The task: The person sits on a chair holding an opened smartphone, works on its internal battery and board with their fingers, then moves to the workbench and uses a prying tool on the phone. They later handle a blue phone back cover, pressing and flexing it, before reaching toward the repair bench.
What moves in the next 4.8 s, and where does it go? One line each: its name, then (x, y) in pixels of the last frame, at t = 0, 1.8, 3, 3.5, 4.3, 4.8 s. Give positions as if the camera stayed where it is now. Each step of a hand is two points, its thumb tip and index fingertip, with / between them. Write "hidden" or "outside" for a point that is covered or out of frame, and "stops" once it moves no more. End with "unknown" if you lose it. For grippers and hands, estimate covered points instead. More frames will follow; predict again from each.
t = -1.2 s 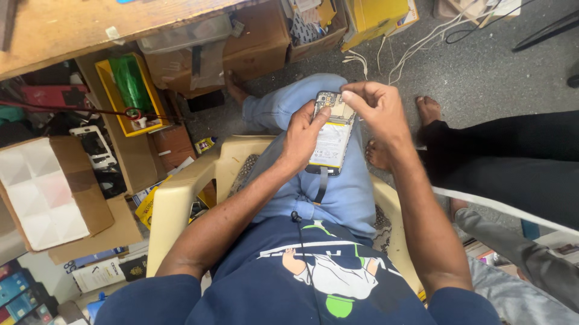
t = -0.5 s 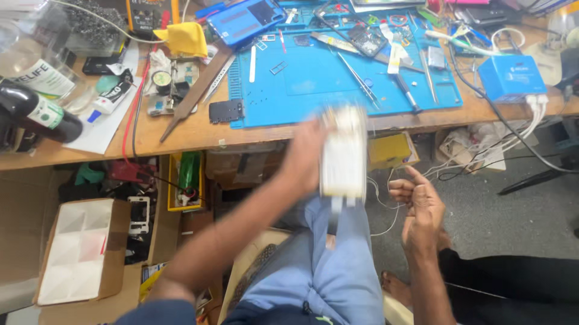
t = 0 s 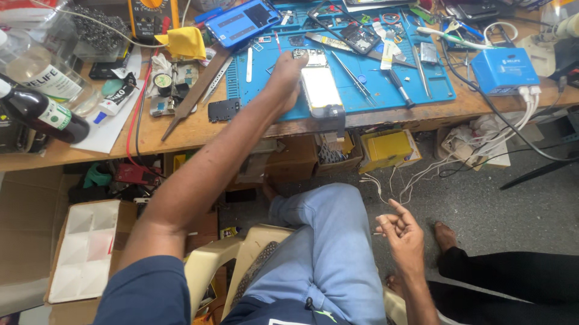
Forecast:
opened smartphone with exposed battery: (319, 86) (322, 98) stops
blue phone back cover: (244, 22) (257, 31) (216, 84) (220, 104) (242, 107) (240, 75)
left hand: (307, 57)/(309, 55) (271, 64)/(263, 28) (214, 129)/(176, 82) (214, 144)/(180, 102) (235, 145)/(205, 97) (238, 107)/(211, 70)
right hand: (381, 220)/(391, 202) (383, 248)/(386, 238) (383, 234)/(385, 220) (301, 78)/(294, 75) (287, 71)/(280, 68) (365, 82)/(362, 68)

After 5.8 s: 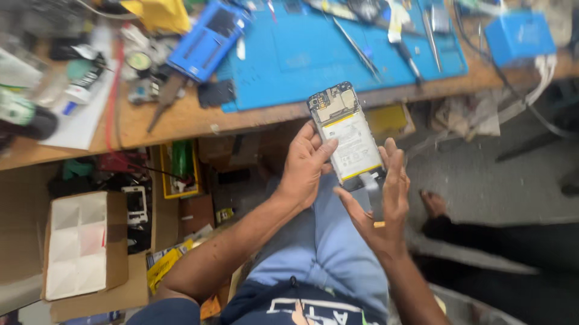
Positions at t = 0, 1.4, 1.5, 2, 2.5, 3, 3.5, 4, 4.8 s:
opened smartphone with exposed battery: (346, 135) (365, 208) (365, 209) (357, 200) (361, 207) (365, 214) (362, 217) stops
left hand: (334, 140)/(333, 119) (357, 210)/(362, 193) (356, 210)/(361, 194) (349, 201)/(354, 184) (360, 210)/(360, 192) (364, 216)/(362, 200) (363, 215)/(362, 202) (356, 205)/(362, 197) (354, 207)/(359, 206)
right hand: (345, 191)/(396, 148) (380, 197)/(377, 189) (379, 198)/(377, 190) (367, 246)/(378, 201) (362, 219)/(371, 195) (371, 202)/(385, 178) (370, 211)/(390, 183) (373, 212)/(382, 195) (370, 215)/(370, 214)

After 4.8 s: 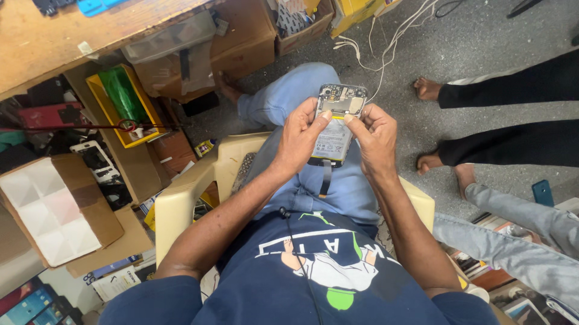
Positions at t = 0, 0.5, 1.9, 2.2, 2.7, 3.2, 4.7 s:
opened smartphone with exposed battery: (335, 125) (334, 125) (323, 116) (323, 116) (326, 119) (322, 123) (322, 124)
left hand: (329, 113)/(335, 111) (328, 120)/(334, 111) (312, 98)/(319, 91) (311, 99)/(320, 93) (316, 101)/(324, 93) (334, 107)/(326, 93) (338, 109)/(330, 95)
right hand: (348, 118)/(349, 117) (342, 121)/(340, 106) (344, 110)/(347, 102) (352, 116)/(349, 108) (347, 111)/(347, 101) (343, 114)/(342, 105) (346, 108)/(344, 108)

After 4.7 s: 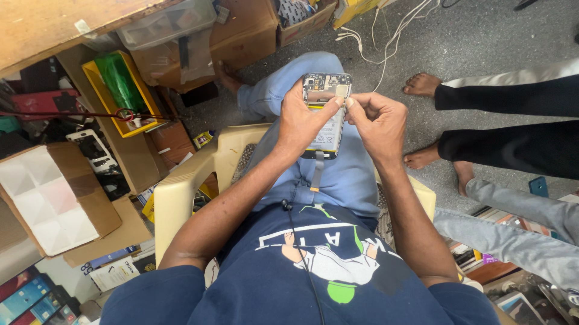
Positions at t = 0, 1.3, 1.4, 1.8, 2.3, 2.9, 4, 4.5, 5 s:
right hand: (349, 100)/(346, 100) (349, 100)/(346, 100) (349, 99)/(346, 100) (351, 99)/(347, 101) (352, 100)/(348, 102) (350, 101)/(348, 104) (350, 101)/(347, 103) (328, 152)/(328, 149) (349, 100)/(346, 103)

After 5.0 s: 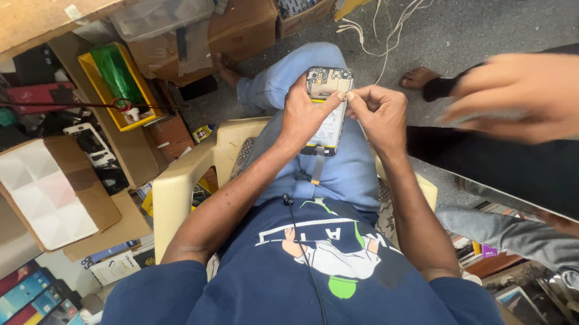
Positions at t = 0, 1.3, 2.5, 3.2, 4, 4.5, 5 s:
opened smartphone with exposed battery: (326, 111) (335, 83) (349, 69) (347, 33) (346, 41) (368, 22) (383, 24)
left hand: (341, 95)/(331, 81) (337, 90)/(329, 54) (350, 80)/(342, 45) outside outside unknown
right hand: (349, 94)/(347, 97) (379, 94)/(383, 76) (367, 75)/(370, 71) (353, 54)/(347, 27) (347, 60)/(344, 37) (365, 48)/(361, 24) (376, 45)/(376, 25)

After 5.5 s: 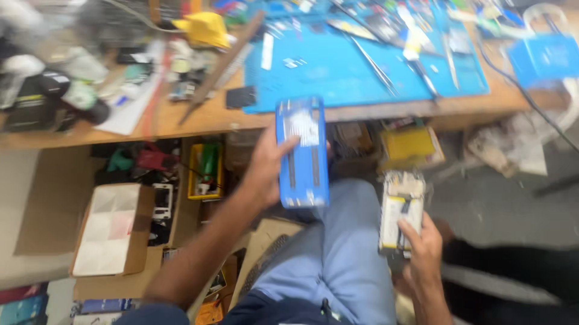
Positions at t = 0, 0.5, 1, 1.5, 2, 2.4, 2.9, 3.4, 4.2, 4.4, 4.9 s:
opened smartphone with exposed battery: (403, 212) (383, 214) (383, 124) (355, 84) (353, 92) (348, 89) stops
blue phone back cover: (302, 152) (203, 47) (195, 42) stops
small black motherboard cover plate: (241, 97) (241, 97) (241, 91) (273, 62) (292, 63) (309, 70) (321, 49) (361, 44) (339, 43) (337, 41) (344, 37)
left hand: (295, 132)/(299, 111) (200, 29)/(199, 26) (239, 93)/(237, 85) (270, 64)/(272, 61) (289, 66)/(293, 60) (303, 73)/(309, 69) (318, 49)/(324, 42) (323, 35)/(330, 27) (323, 46)/(326, 42) (323, 44)/(325, 40) (330, 51)/(332, 49)
right hand: (400, 221)/(401, 205) (383, 222)/(383, 209) (386, 133)/(395, 102) (355, 86)/(364, 64) (352, 93)/(368, 75) (330, 63)/(329, 57) (356, 42)/(358, 29) (376, 46)/(380, 32) (364, 41)/(359, 33) (358, 54)/(362, 34) (362, 33)/(366, 21)

